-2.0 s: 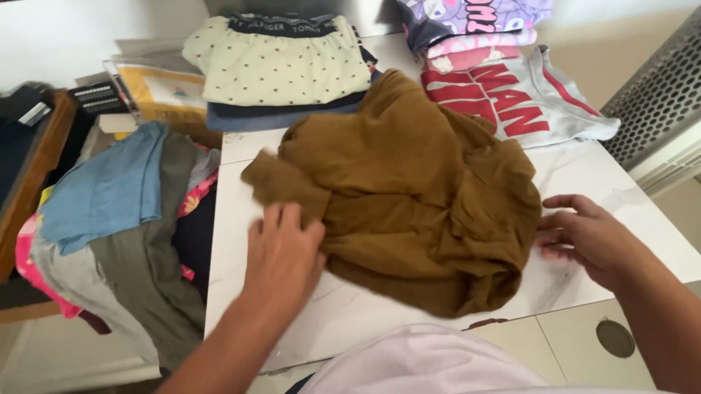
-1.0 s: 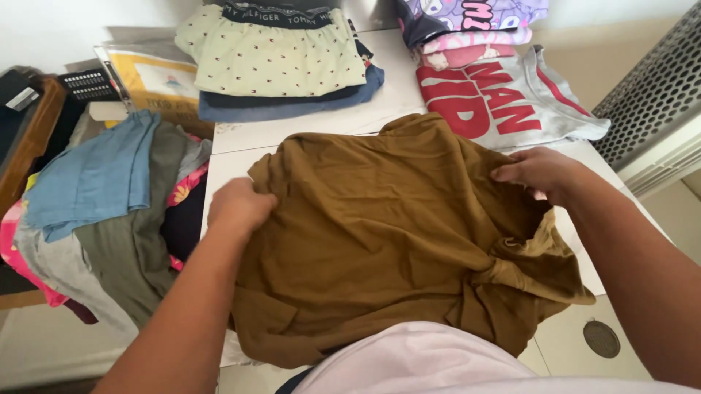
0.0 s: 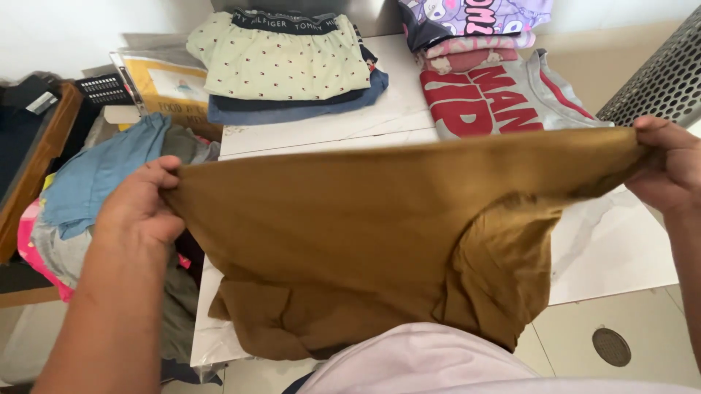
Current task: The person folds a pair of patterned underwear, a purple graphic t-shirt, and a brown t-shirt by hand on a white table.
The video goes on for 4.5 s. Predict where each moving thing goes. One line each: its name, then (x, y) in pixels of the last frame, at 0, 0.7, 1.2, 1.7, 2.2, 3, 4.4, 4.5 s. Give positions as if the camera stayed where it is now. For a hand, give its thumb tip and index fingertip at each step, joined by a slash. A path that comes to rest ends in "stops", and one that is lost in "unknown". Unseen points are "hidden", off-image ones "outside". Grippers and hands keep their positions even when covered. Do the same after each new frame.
brown t-shirt: (389, 230) (392, 248) (379, 256) (355, 103) (391, 144) (375, 188) (388, 208) (391, 216)
left hand: (176, 179)/(174, 161) (303, 242)/(303, 207) (311, 227)/(310, 214) (215, 131)/(209, 101) (185, 179)/(201, 168) (169, 250)/(175, 239) (307, 194)/(306, 192) (381, 185)/(386, 181)
right hand: (639, 130)/(640, 124) (482, 230)/(486, 186) (460, 195)/(459, 182) (507, 95)/(503, 76) (609, 131)/(604, 123) (604, 208)/(598, 199) (610, 241)/(607, 248) (607, 256)/(600, 258)

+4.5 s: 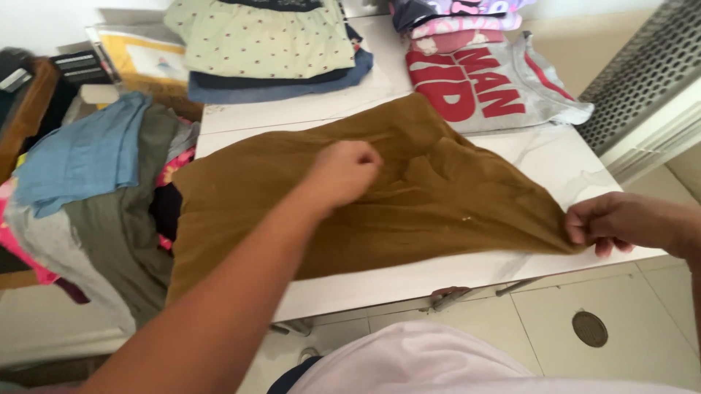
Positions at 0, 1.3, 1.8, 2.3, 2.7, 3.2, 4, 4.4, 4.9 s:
brown t-shirt: (378, 199) (365, 204) (366, 198) (360, 188) (358, 189) (356, 173) (324, 168) (327, 161) (357, 165)
left hand: (366, 165)/(371, 162) (319, 165)/(317, 156) (359, 137)/(375, 120) (297, 98)/(312, 87) (208, 122)/(208, 103) (205, 102)/(196, 93) (389, 158)/(379, 145) (387, 165)/(380, 149) (429, 217)/(438, 209)
right hand: (586, 233)/(579, 235) (410, 107)/(398, 131) (418, 93)/(400, 85) (439, 87)/(434, 74) (480, 62)/(482, 54) (482, 44)/(482, 44) (460, 106)/(457, 106) (529, 43)/(543, 34) (545, 206)/(552, 202)

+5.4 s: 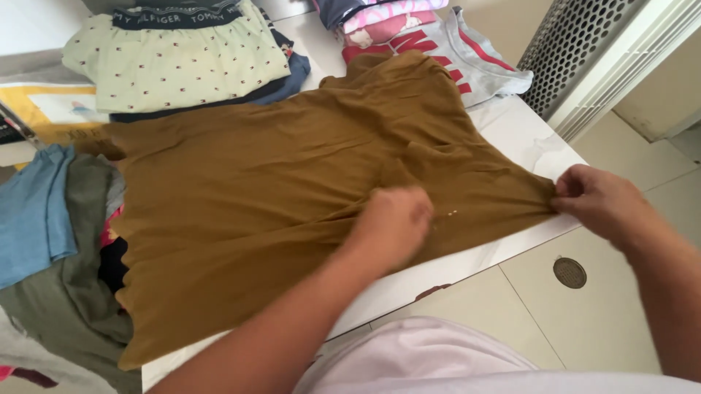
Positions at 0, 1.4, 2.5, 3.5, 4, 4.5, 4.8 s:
brown t-shirt: (323, 186) (317, 182) (331, 185) (363, 197) (345, 195) (323, 204) (333, 199)
left hand: (423, 212)/(424, 211) (383, 183)/(371, 172) (458, 220)/(478, 205) (195, 296)/(202, 261) (182, 257)/(166, 259) (137, 250)/(137, 238) (142, 258)/(146, 276)
right hand: (555, 199)/(563, 194) (472, 116)/(476, 109) (569, 196)/(576, 190) (319, 196)/(301, 181) (269, 338)/(253, 314) (228, 358)/(225, 343) (269, 310)/(262, 301)

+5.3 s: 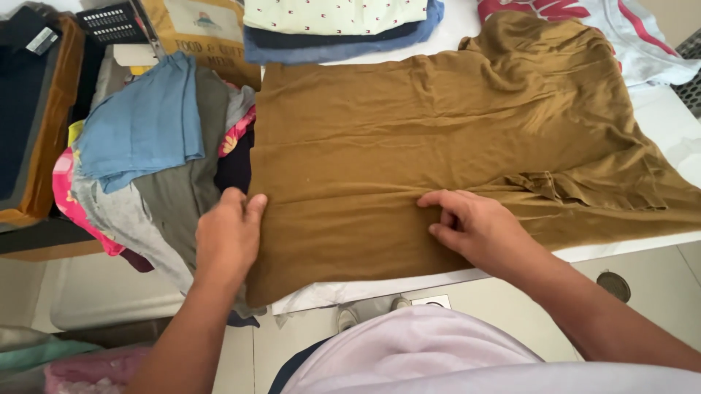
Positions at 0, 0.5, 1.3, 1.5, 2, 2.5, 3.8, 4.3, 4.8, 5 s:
brown t-shirt: (449, 159) (447, 160) (449, 162) (442, 172) (431, 154) (422, 147) (430, 206) (442, 200) (414, 179) (418, 183)
left hand: (262, 197)/(243, 207) (256, 201)/(235, 209) (259, 201)/(252, 184) (319, 144)/(318, 138) (261, 60)/(256, 55) (244, 48)/(233, 41) (381, 151)/(381, 153) (501, 86)/(463, 100) (539, 153)/(547, 153) (540, 190)/(553, 176)
right hand: (437, 228)/(426, 204) (463, 211)/(454, 186) (493, 170)/(489, 166) (458, 132)/(454, 127) (453, 53)/(451, 38) (440, 43)/(449, 37) (544, 67)/(547, 60) (557, 66)/(556, 56) (609, 120)/(605, 119) (639, 120)/(642, 111)

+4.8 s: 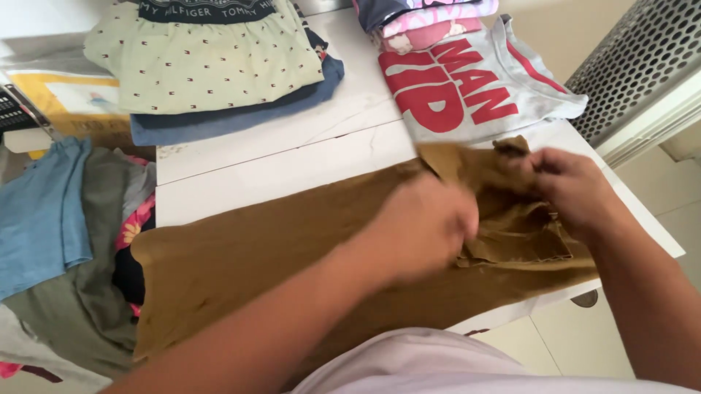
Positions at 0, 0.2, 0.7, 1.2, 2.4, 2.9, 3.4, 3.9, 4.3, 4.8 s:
brown t-shirt: (350, 252) (354, 256) (362, 240) (381, 248) (398, 279) (388, 280) (376, 274) (358, 250) (347, 247) (354, 241)
left hand: (455, 228)/(462, 228) (461, 270)/(469, 257) (484, 206)/(471, 189) (563, 264)/(582, 254) (216, 340)/(219, 320) (173, 339)/(186, 326) (184, 247)/(161, 237) (166, 218)/(153, 201) (282, 226)/(268, 192) (323, 215)/(312, 180)
right hand: (524, 173)/(520, 171) (552, 169)/(553, 158) (542, 125)/(538, 133) (556, 137)/(542, 134) (452, 270)/(439, 252) (469, 284)/(456, 275) (423, 187)/(411, 172) (386, 175)/(383, 168) (348, 220)/(350, 180) (362, 201)/(367, 166)

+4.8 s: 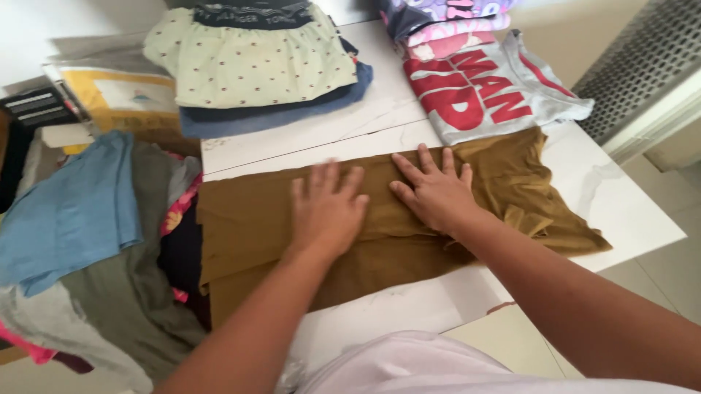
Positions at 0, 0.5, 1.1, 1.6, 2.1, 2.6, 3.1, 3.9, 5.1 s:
brown t-shirt: (383, 224) (366, 225) (402, 219) (397, 214) (385, 220) (391, 225) (394, 224) (416, 228) (401, 244)
left hand: (357, 196)/(346, 164) (424, 215)/(422, 213) (493, 248)/(482, 208) (470, 191)/(467, 184) (451, 185)/(439, 176) (397, 159)/(396, 148) (449, 172)/(452, 149) (222, 175)/(219, 175) (248, 296)/(241, 291)
right hand: (393, 185)/(396, 154) (516, 189)/(508, 179) (565, 190)/(571, 181) (548, 152)/(558, 141) (535, 154)/(546, 154) (544, 141)/(548, 134) (535, 137)/(548, 114) (437, 175)/(436, 148) (473, 238)/(468, 228)

